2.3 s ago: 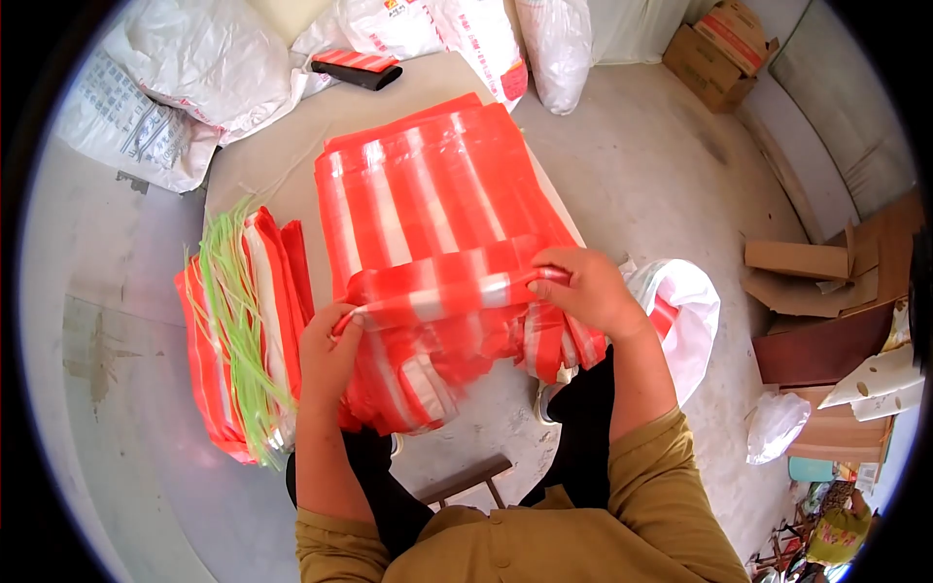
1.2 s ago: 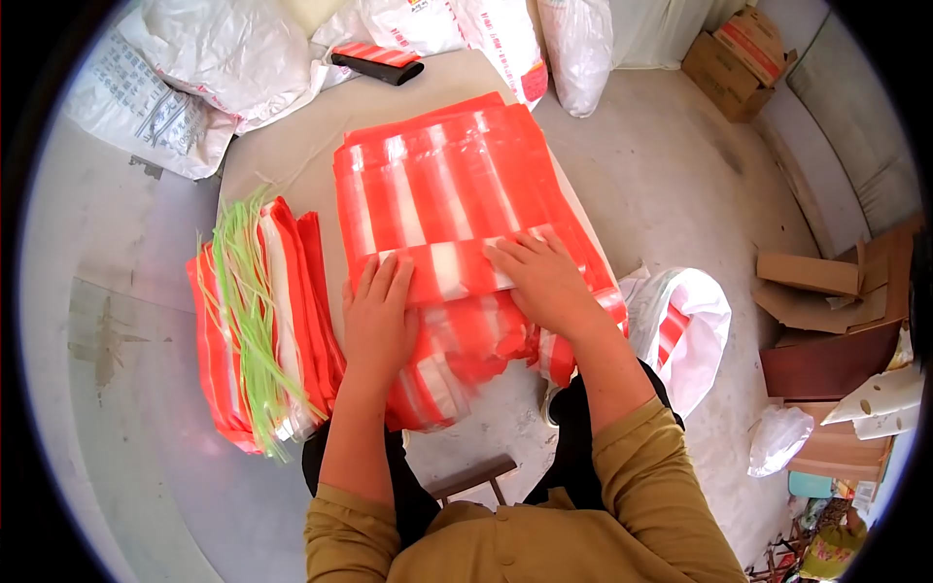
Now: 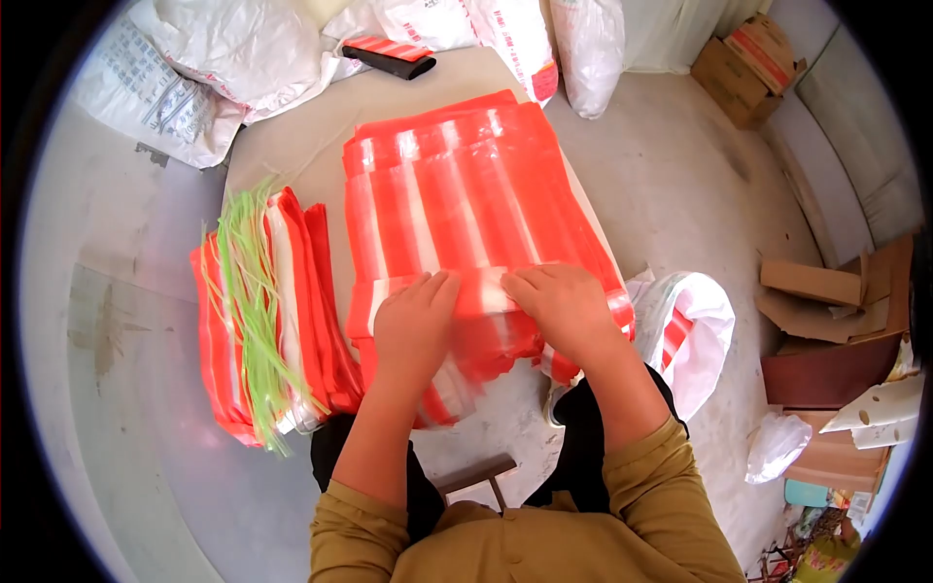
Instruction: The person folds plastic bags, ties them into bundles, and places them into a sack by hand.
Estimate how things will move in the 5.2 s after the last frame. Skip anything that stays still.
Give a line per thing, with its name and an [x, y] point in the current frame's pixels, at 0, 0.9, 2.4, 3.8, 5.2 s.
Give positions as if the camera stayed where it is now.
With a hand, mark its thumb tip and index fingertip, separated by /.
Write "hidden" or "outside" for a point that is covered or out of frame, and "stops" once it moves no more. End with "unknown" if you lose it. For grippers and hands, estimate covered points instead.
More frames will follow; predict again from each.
folded red and white striped plastic bag bundle: [481, 294] [421, 299] [407, 314] [437, 316] [438, 315]
left hand: [439, 306]/[450, 274] [432, 344]/[399, 296] [401, 332]/[405, 302] [409, 324]/[414, 313] [422, 318]/[422, 314]
right hand: [531, 301]/[515, 282] [422, 324]/[430, 290] [451, 333]/[445, 313] [422, 330]/[416, 318] [444, 320]/[439, 310]

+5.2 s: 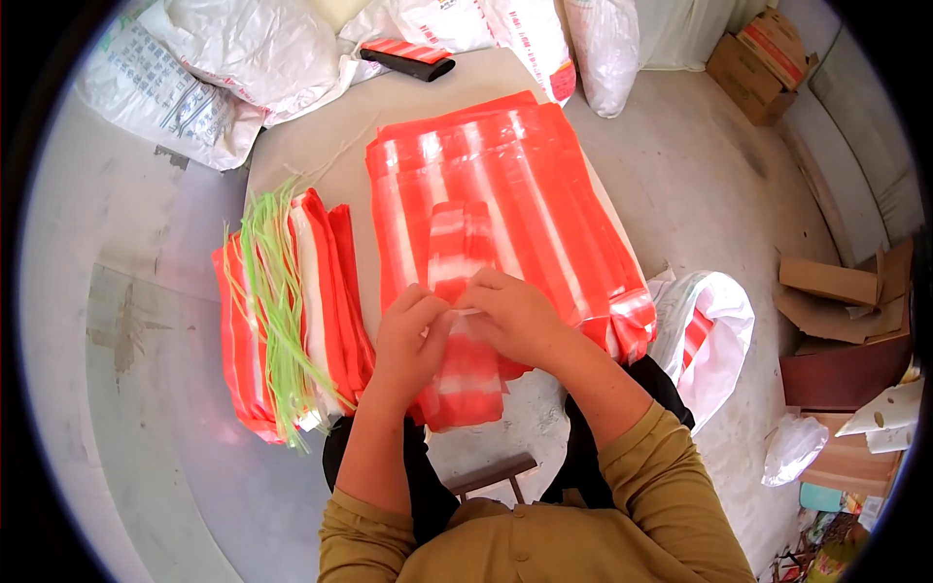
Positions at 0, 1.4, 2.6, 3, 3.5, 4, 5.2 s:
thin pale tying string: [458, 312] [458, 305] [444, 327] [443, 329] [452, 321] [432, 309] [450, 301]

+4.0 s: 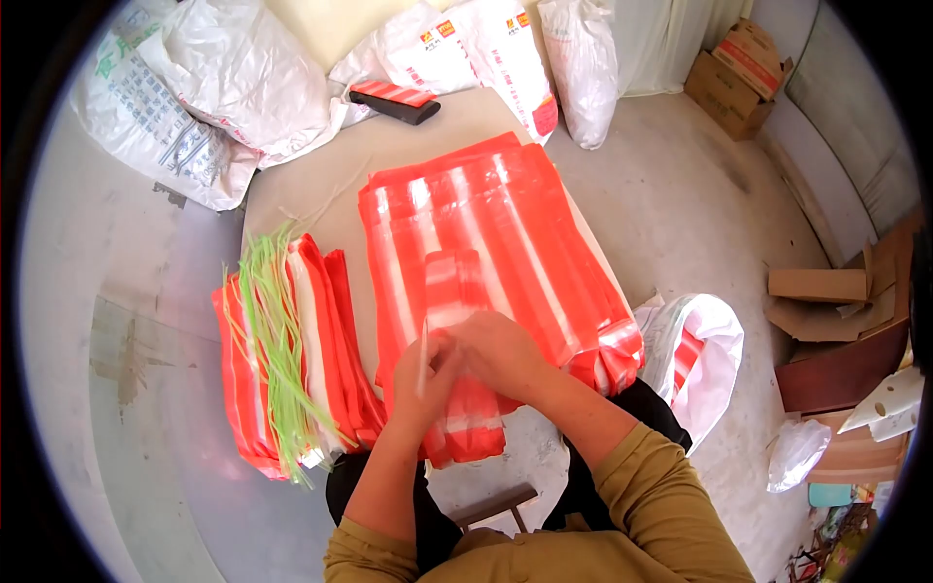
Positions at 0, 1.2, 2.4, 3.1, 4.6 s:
thin pale tying string: [427, 350] [444, 342] [456, 346] [457, 345] [463, 342]
left hand: [456, 353]/[453, 351] [451, 347]/[451, 347] [440, 341]/[436, 340] [441, 345]/[438, 344] [460, 349]/[454, 347]
right hand: [465, 348]/[451, 333] [465, 353]/[459, 349] [473, 341]/[472, 327] [475, 327]/[479, 314] [475, 332]/[477, 324]

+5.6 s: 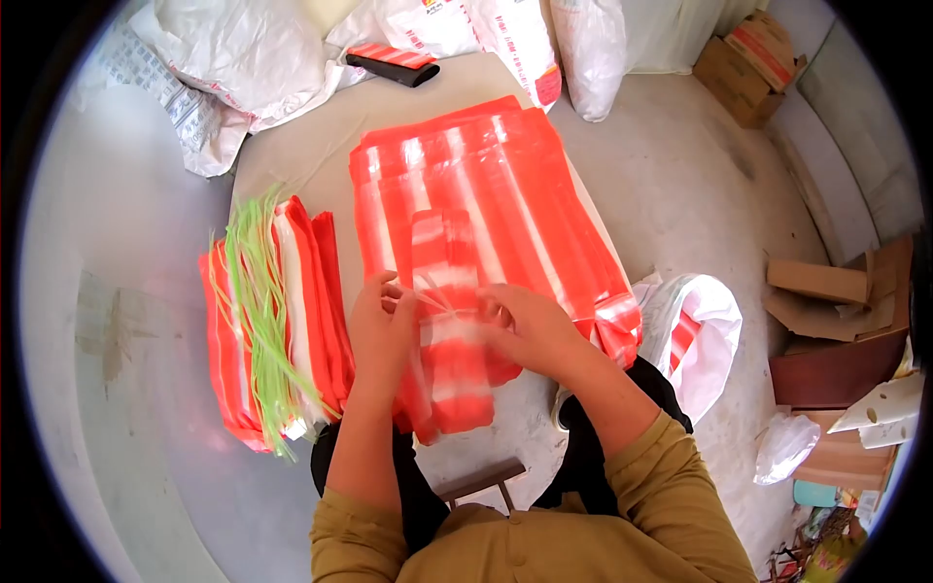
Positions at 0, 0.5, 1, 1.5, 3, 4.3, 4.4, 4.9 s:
folded red and white striped plastic bag bundle: [452, 321] [387, 333] [391, 324] [388, 353] [424, 356] [645, 396] [713, 373] [704, 421]
thin pale tying string: [449, 312] [393, 316] [411, 323] [412, 363] [449, 344] hidden hidden hidden
left hand: [411, 295]/[399, 284] [390, 321]/[388, 294] [395, 318]/[390, 292] [361, 313]/[381, 293] [432, 344]/[419, 298] [339, 429]/[349, 381] [324, 465]/[347, 422] [262, 459]/[293, 420]
right hand: [482, 325]/[484, 306] [450, 301]/[448, 264] [432, 315]/[428, 298] [434, 350]/[428, 342] [454, 342]/[464, 350] [585, 347]/[565, 258] [687, 338]/[673, 252] [697, 408]/[703, 389]

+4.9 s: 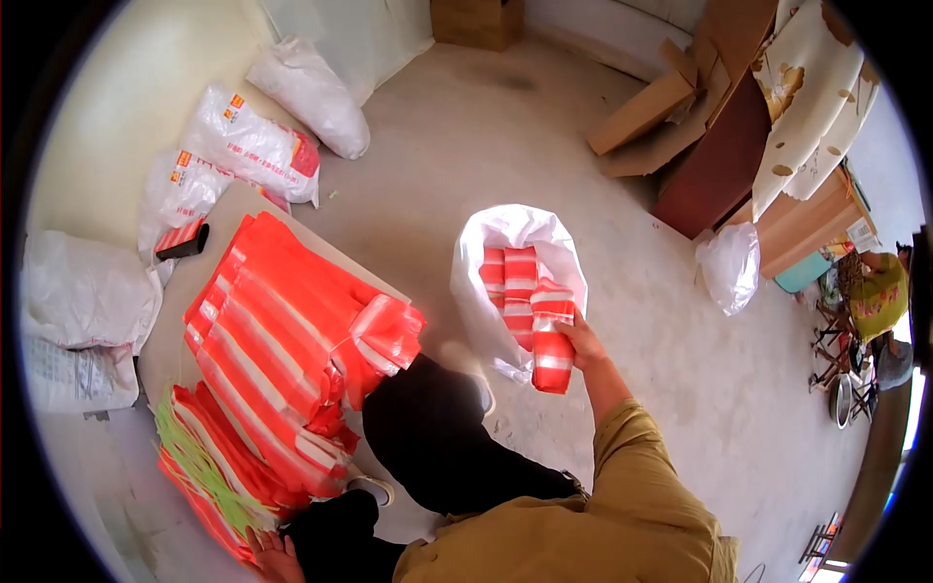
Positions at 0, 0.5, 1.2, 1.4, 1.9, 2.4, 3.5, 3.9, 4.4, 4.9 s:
folded red and white striped plastic bag bundle: [553, 332] [512, 302] [499, 284] stops
red and white striped plastic bag: [283, 357] [283, 357] [283, 357] [283, 357] [283, 357] [283, 357] [283, 357] [283, 357] [282, 345] [297, 325]
left hand: [242, 558]/[245, 524] [237, 546]/[247, 508] [233, 536]/[247, 500] [234, 537]/[248, 502] unknown
right hand: [555, 322]/[555, 300] [514, 335]/[518, 322] [493, 329]/[516, 302] [497, 336]/[507, 311] [482, 331]/[479, 327] [492, 336]/[491, 335] [388, 396]/[387, 391] [395, 373]/[393, 365] [316, 401]/[293, 381] [273, 348]/[259, 325]

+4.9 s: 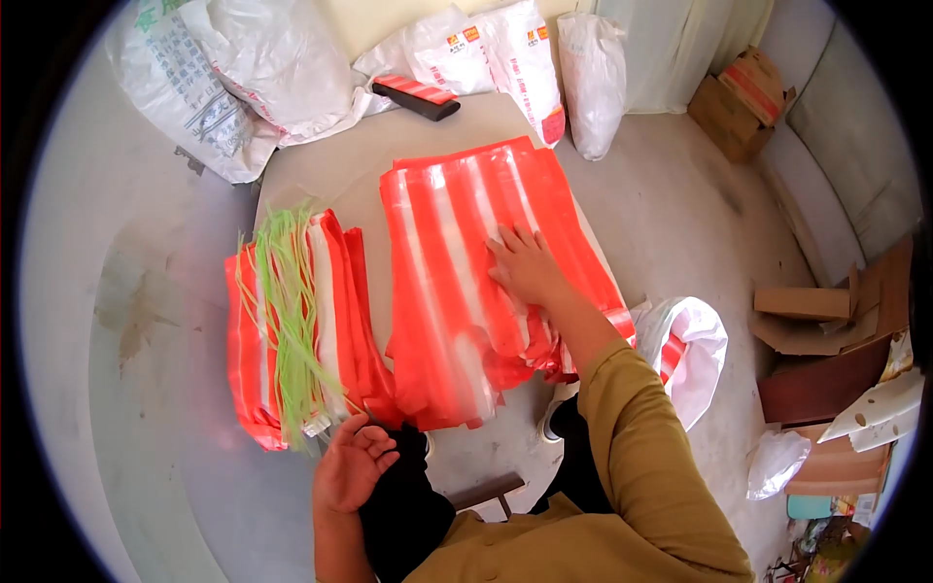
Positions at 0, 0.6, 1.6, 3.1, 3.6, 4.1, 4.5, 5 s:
left hand: [333, 444]/[362, 415] [357, 448]/[386, 417] [472, 352]/[465, 318] [389, 289]/[395, 283] [430, 357]/[391, 316] [442, 328]/[413, 286] [437, 283]/[438, 273] [432, 297]/[432, 286]
right hand: [493, 270]/[491, 239] [498, 275]/[495, 267] [513, 317]/[508, 308] [515, 279]/[507, 276] [508, 343]/[504, 331] [472, 324]/[463, 320] [489, 297]/[489, 277] [496, 287]/[495, 259]

